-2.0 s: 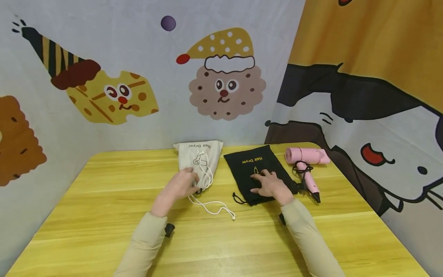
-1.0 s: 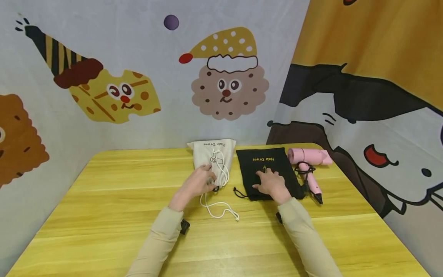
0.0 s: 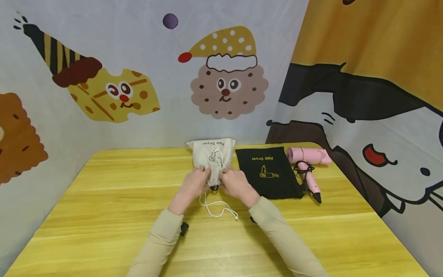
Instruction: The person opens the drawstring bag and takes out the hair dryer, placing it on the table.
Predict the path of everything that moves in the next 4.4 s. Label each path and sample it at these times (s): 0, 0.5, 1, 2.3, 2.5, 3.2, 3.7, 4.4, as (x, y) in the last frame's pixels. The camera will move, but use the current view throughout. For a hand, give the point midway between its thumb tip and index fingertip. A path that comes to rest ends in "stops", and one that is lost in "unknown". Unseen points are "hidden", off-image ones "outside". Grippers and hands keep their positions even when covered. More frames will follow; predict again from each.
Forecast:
left hand: (208, 185) (207, 186) (207, 186) (203, 186) (203, 186) (201, 186) (198, 185) (197, 183)
right hand: (222, 184) (222, 184) (222, 183) (225, 183) (226, 184) (230, 183) (232, 183) (235, 181)

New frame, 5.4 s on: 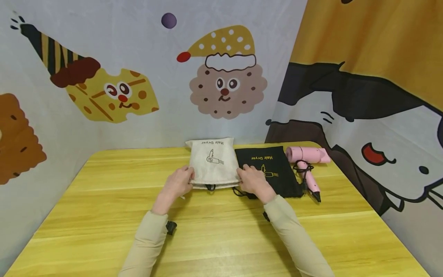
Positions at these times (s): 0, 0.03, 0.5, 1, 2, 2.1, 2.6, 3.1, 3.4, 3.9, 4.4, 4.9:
beige drawstring bag: (213, 162) (212, 161) (213, 163) (212, 162) (210, 160) (210, 160) (208, 163) (209, 165) (208, 167) (208, 170) stops
left hand: (191, 184) (191, 184) (193, 183) (196, 182) (209, 179) (207, 179) (204, 177) (201, 178) (194, 176) (191, 175) stops
right hand: (242, 182) (242, 182) (237, 182) (219, 182) (219, 163) (216, 165) (216, 171) (232, 169) (241, 164) (243, 164) (245, 166) (246, 169)

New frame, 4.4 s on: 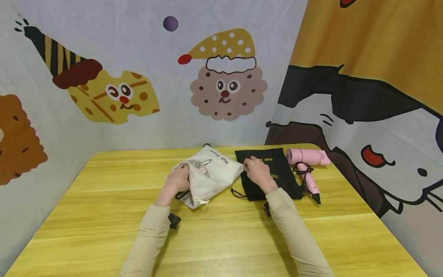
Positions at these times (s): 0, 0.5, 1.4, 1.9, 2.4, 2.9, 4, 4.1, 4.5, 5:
white hair dryer with black cord: hidden hidden (184, 182) (183, 181) (185, 180) (186, 180) (175, 183) (174, 184) (174, 183) (175, 178)
left hand: (189, 175) (189, 177) (186, 181) (184, 180) (187, 179) (186, 180) (174, 185) (173, 186) (174, 184) (177, 180)
right hand: (245, 168) (246, 170) (251, 171) (248, 171) (236, 177) (237, 179) (234, 177) (234, 177) (231, 176) (226, 169)

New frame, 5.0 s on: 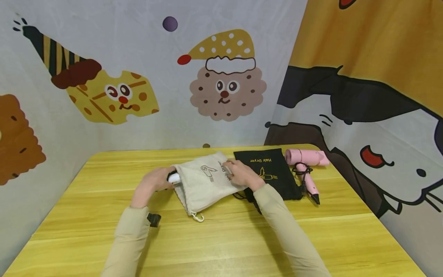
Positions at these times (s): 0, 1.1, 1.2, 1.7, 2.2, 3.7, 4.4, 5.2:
white hair dryer with black cord: (174, 178) (172, 183) stops
left hand: (176, 181) (172, 184) (171, 185) (168, 188) (169, 189) (176, 183) (172, 185) (168, 189)
right hand: (225, 170) (223, 175) (223, 175) (223, 175) (223, 175) (228, 180) stops

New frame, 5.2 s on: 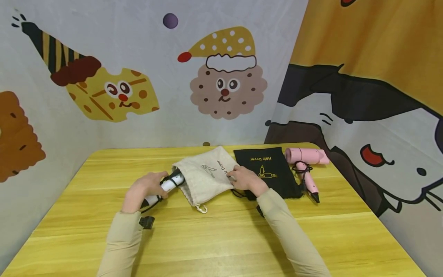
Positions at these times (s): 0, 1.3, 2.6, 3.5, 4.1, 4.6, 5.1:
left hand: (168, 187) (172, 185) (167, 187) (162, 188) stops

